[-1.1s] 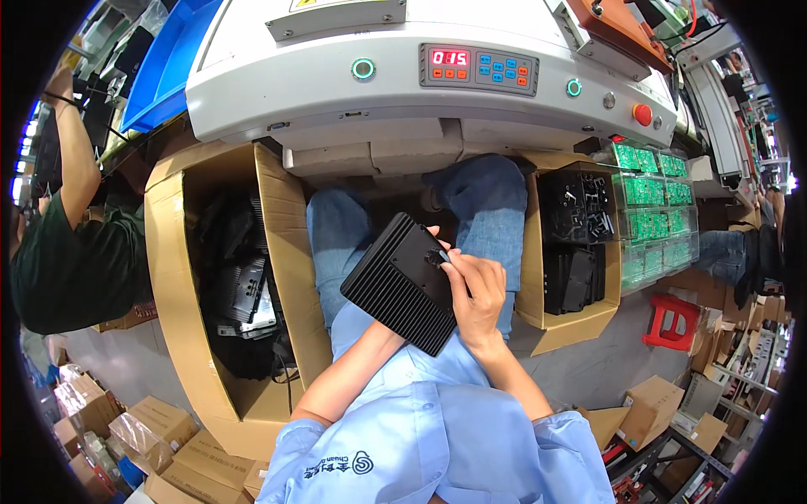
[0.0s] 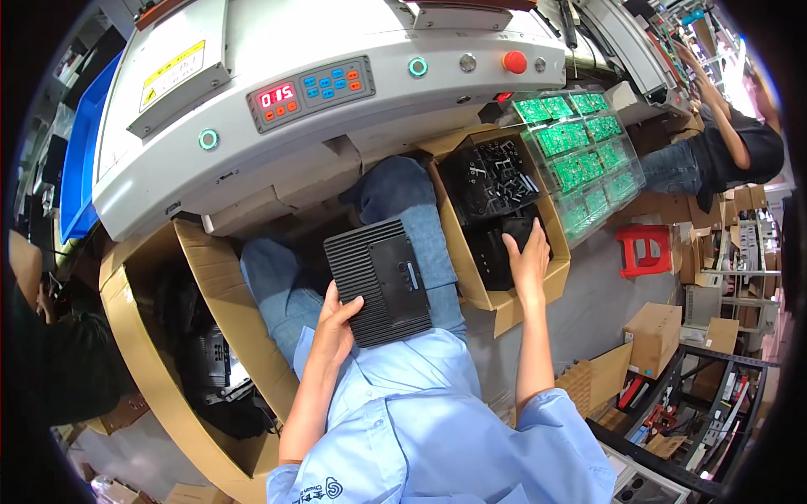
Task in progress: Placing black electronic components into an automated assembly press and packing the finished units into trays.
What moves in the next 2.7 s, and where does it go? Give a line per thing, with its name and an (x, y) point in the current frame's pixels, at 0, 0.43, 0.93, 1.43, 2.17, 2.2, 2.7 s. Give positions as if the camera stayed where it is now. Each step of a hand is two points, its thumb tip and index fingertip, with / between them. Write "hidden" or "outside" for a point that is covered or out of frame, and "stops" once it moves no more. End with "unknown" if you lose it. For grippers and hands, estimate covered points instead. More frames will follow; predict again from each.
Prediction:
black ribbed device housing: (376, 282) (380, 290) (367, 289) (367, 291) (460, 59) (486, 18) outside
flat black cover plate: (517, 236) (519, 252) (395, 286) hidden hidden hidden hidden
left hand: (361, 298)/(355, 272) (359, 294)/(359, 273) (349, 288)/(350, 266) (307, 289)/(337, 278) (315, 304)/(330, 255) (308, 298)/(318, 255) (213, 314)/(210, 305)
right hand: (506, 237)/(533, 220) (533, 243)/(538, 238) (431, 308)/(415, 308) (415, 314)/(400, 298) (546, 39)/(528, 17) (559, 3)/outside outside

